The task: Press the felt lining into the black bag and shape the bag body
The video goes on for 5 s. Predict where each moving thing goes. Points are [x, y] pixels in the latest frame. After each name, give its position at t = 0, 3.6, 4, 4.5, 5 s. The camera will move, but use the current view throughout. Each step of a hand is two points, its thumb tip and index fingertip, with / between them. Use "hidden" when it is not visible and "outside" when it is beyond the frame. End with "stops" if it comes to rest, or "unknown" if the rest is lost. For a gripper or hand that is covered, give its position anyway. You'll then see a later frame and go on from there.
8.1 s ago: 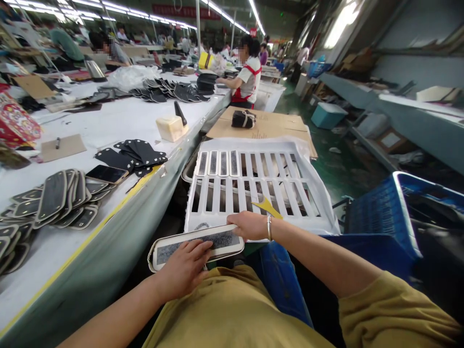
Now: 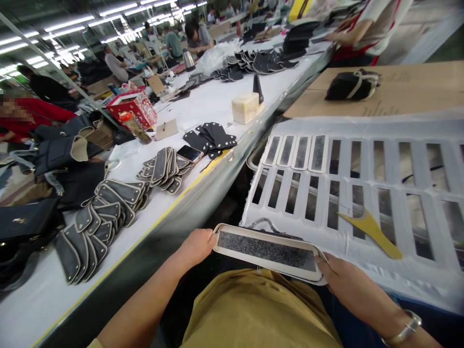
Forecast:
black bag with grey felt lining: [267, 253] [267, 252] [257, 248] stops
left hand: [216, 235]/[211, 247] [209, 242]/[208, 238] [286, 294]/[296, 264] [291, 282]/[302, 266] [290, 284]/[298, 265]
right hand: [322, 262]/[308, 258] [331, 269]/[312, 261] [327, 270]/[313, 264] [333, 247]/[321, 251] [308, 243]/[316, 251]

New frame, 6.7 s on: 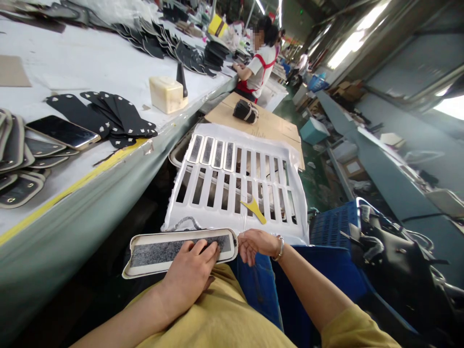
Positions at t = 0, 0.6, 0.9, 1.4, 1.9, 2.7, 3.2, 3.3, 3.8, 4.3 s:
black bag with grey felt lining: [180, 251] [181, 252] [182, 252] [183, 252] [192, 250] [190, 249] [189, 255] stops
left hand: [216, 277]/[220, 250] [219, 277]/[222, 251] [217, 281]/[223, 251] [220, 292]/[226, 248] [133, 251]/[123, 251] [144, 240]/[150, 222] [149, 247]/[155, 241] [149, 249]/[155, 242] [153, 246]/[160, 244] [149, 256]/[157, 247]
right hand: [238, 236]/[239, 254] [230, 241]/[237, 251] [227, 243]/[239, 254] [231, 248]/[240, 256] [227, 245]/[239, 252] [231, 236]/[235, 227] [227, 231]/[227, 234] [228, 231]/[228, 234] [231, 232]/[230, 234] [230, 236]/[231, 238]

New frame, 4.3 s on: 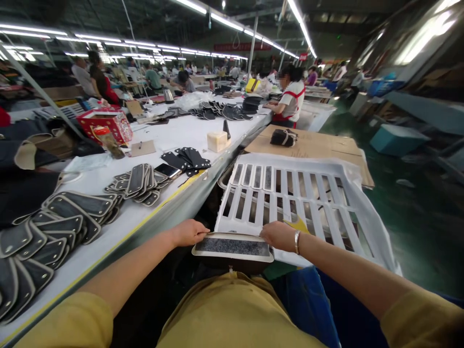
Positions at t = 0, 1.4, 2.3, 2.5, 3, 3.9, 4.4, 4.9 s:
left hand: [207, 237]/[211, 236] [228, 228]/[228, 231] [228, 232]/[232, 232] [227, 232]/[231, 233] [213, 232]/[219, 230] [218, 234]/[218, 230] [250, 260]/[253, 258] [249, 258]/[254, 255]
right hand: [265, 237]/[267, 241] [257, 234]/[252, 234] [237, 234]/[235, 233] [233, 234]/[233, 233] [238, 235]/[236, 233] [254, 234]/[251, 231] [268, 261]/[266, 262] [269, 261]/[264, 257]

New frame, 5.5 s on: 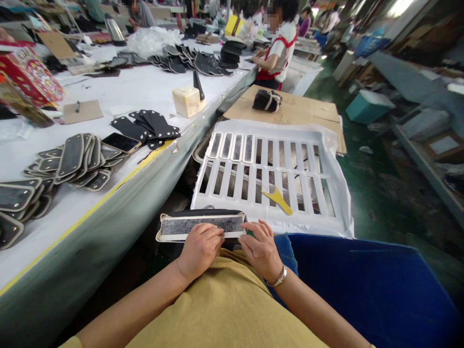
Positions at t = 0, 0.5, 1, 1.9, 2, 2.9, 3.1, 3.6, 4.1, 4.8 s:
left hand: [223, 239]/[226, 237] [222, 235]/[224, 238] [218, 235]/[219, 237] [194, 242]/[196, 246] [193, 241]/[196, 244] [175, 242]/[177, 237] [172, 240]/[175, 238] [170, 242]/[171, 244] [171, 235]/[176, 233] [179, 237]/[180, 240]
right hand: [244, 239]/[239, 242] [241, 234]/[241, 235] [242, 235]/[249, 217] [227, 260]/[219, 242] [226, 259]/[219, 242] [208, 255]/[203, 237] [207, 255]/[202, 237] [206, 252]/[200, 236] [197, 251]/[191, 235] [201, 250]/[197, 234]

